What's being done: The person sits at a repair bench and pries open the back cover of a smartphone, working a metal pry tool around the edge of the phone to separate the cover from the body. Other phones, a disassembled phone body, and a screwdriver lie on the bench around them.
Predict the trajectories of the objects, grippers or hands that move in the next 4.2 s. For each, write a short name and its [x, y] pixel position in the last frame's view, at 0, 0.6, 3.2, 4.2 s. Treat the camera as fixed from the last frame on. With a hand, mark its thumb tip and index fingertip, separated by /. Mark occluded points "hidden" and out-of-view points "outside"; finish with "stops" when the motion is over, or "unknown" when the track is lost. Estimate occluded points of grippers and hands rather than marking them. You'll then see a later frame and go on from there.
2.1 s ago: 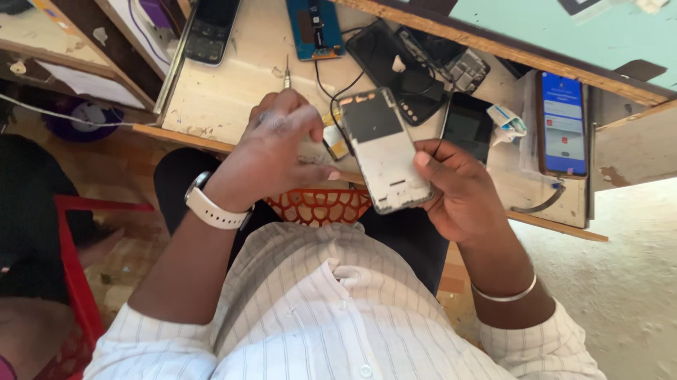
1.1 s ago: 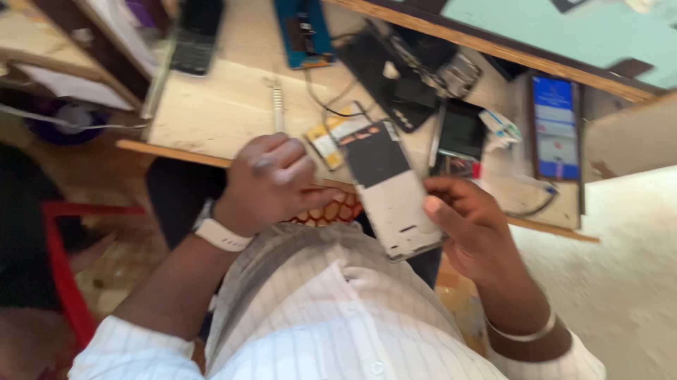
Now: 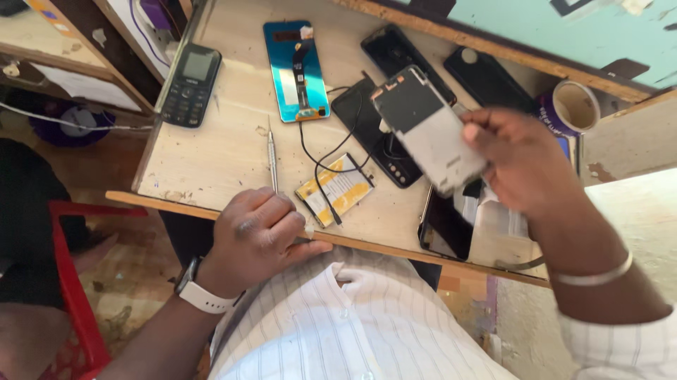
silver-backed phone display panel: [428, 129] [415, 63] hidden hidden
black charger with cable: [394, 146] [394, 146] [394, 146] [384, 133]
dark purple smartphone: [449, 220] [449, 220] [449, 220] [430, 185]
left hand: [328, 249]/[285, 238] [320, 240]/[277, 225] [295, 250]/[270, 231] [360, 167]/[377, 132]
right hand: [472, 131]/[456, 127] [433, 69]/[443, 60] [338, 117]/[366, 42] [401, 224]/[459, 174]

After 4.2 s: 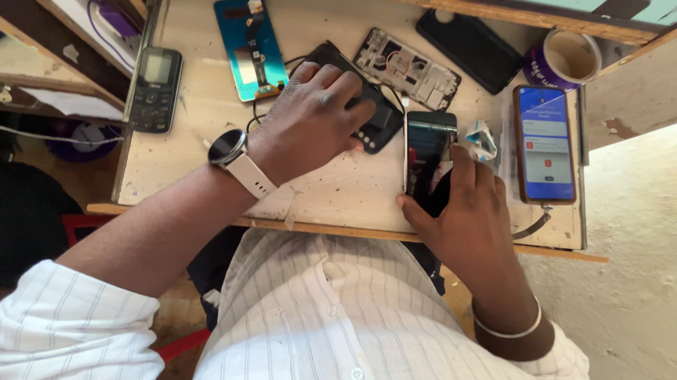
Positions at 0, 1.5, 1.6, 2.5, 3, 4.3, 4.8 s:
black charger with cable: [372, 111] hidden hidden [211, 218] [107, 320] hidden hidden
light wooden drawer: [349, 127] [349, 127] [349, 127] [349, 127] [356, 106] [337, 122] [333, 171]
right hand: [402, 205]/[459, 145] [364, 251]/[387, 210] [356, 246]/[382, 199] [222, 253]/[226, 217] [263, 224]/[256, 186] [307, 258]/[330, 227] [325, 336]/[335, 317]

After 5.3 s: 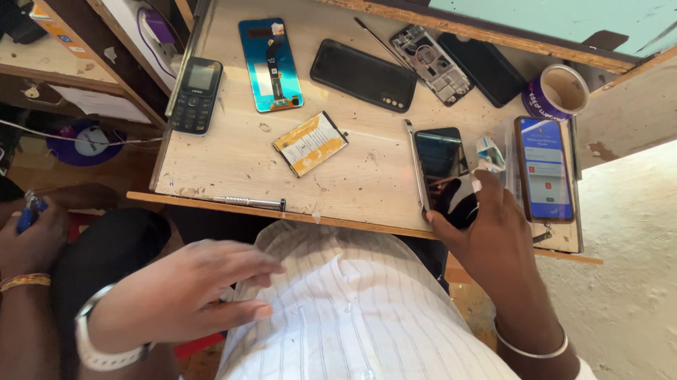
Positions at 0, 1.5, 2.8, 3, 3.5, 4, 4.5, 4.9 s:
dark purple smartphone: [445, 177] [252, 59] [233, 37] [244, 43] [219, 34] [262, 43] [283, 58] [292, 73]
long metal pry tool: [383, 44] [383, 44] [383, 44] [383, 44] [383, 44] [383, 44] [411, 70] [382, 68]
left hand: [265, 316]/[274, 276] outside/[258, 20] outside outside outside outside outside/[291, 31] [260, 13]/[294, 40]
right hand: [431, 219]/[481, 172] [342, 145]/[325, 96] [324, 2]/outside [377, 96]/[379, 75] [376, 41]/[373, 27] [409, 80]/[413, 44] [418, 113]/[424, 109] [350, 100]/[356, 87]

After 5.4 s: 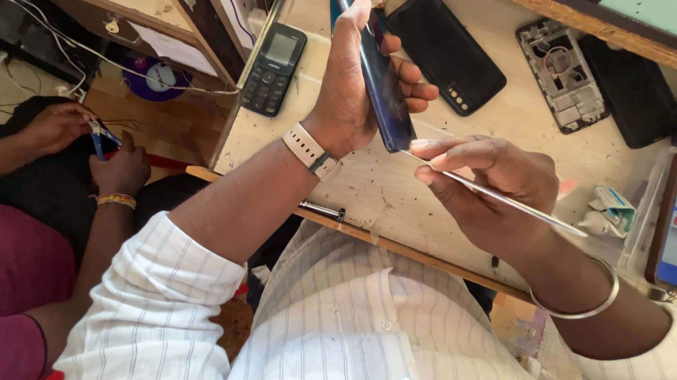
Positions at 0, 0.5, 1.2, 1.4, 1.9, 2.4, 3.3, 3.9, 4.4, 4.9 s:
dark purple smartphone: [381, 78] [393, 82] [405, 130] [401, 131] [404, 136] [396, 158] [397, 138] [396, 117] [404, 144] [404, 144]
long metal pry tool: [493, 193] [520, 191] [624, 164] [618, 169] [623, 159] [655, 125] [674, 109] outside outside outside
left hand: [351, 4]/[395, 42] outside/[436, 56] [412, 66]/[472, 117] [414, 70]/[470, 119] [424, 86]/[467, 130] [435, 115]/[458, 167] [415, 74]/[461, 130] [399, 43]/[461, 112] [431, 90]/[474, 147] [433, 96]/[472, 146]
right hand: [426, 175]/[437, 162] [443, 154]/[457, 139] [506, 114]/[522, 108] [498, 122]/[512, 112] [500, 124]/[509, 115] [497, 143]/[510, 132] [531, 103]/[520, 98] [579, 89]/[563, 91] [537, 127]/[545, 120] [528, 131]/[542, 119]

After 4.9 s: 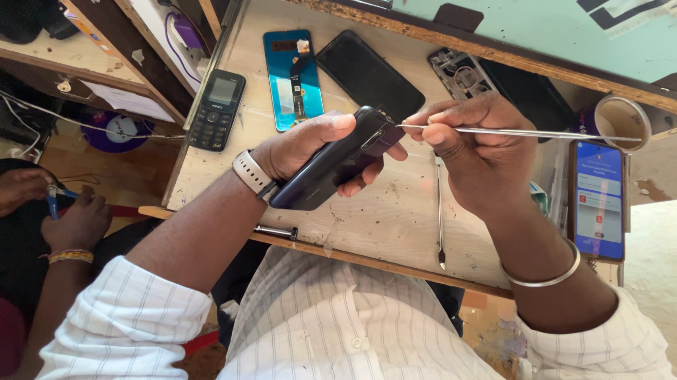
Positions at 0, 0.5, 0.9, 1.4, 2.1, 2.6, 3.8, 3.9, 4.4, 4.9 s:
dark purple smartphone: [337, 159] [335, 164] [331, 185] [331, 190] [342, 155] [341, 165] [343, 184] [344, 185] [336, 175] [338, 179]
long metal pry tool: [518, 133] [503, 123] [490, 107] [480, 105] [504, 107] [496, 148] [475, 100] [473, 100] [493, 144] [493, 106]
left hand: [349, 116]/[399, 155] [359, 115]/[396, 161] [362, 150]/[389, 192] [360, 162]/[388, 204] [353, 108]/[401, 152] [370, 146]/[399, 146] [365, 182]/[405, 188] [364, 182]/[405, 189] [363, 164]/[399, 171] [364, 172]/[401, 182]
right hand: [432, 136]/[443, 126] [426, 133]/[438, 128] [432, 147]/[434, 138] [432, 152]/[431, 146] [433, 121]/[441, 115] [411, 137]/[425, 128] [434, 132]/[434, 140] [434, 133]/[433, 140] [413, 147]/[430, 141] [428, 134]/[436, 134]

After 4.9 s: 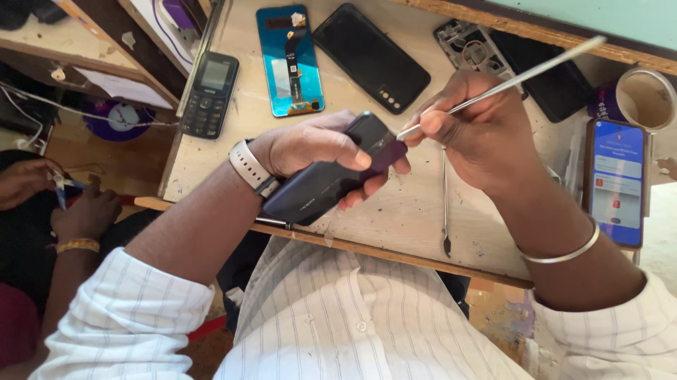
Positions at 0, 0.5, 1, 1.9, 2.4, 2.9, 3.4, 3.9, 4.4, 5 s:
dark purple smartphone: [334, 170] [334, 176] [333, 173] [336, 156] [333, 159] [340, 144] [326, 83] [336, 79] [348, 99] [366, 128]
long metal pry tool: [500, 88] [467, 90] [488, 95] [518, 125] [500, 135] [531, 73] [469, 151] [425, 177] [465, 159] [505, 140]
left hand: [361, 162]/[401, 171] [358, 175]/[396, 186] [355, 171]/[394, 181] [353, 119]/[400, 147] [369, 106]/[397, 152] [351, 77]/[400, 124] [255, 7]/[338, 8] [322, 28]/[326, 26] [334, 35]/[327, 34] [364, 77]/[355, 73]
right hand: [430, 120]/[438, 119] [431, 122]/[428, 127] [431, 126]/[432, 126] [428, 130]/[440, 119] [416, 132]/[428, 124] [471, 91]/[468, 89] [411, 107]/[397, 101] [370, 142]/[378, 133] [410, 113]/[410, 93] [429, 109]/[439, 93]

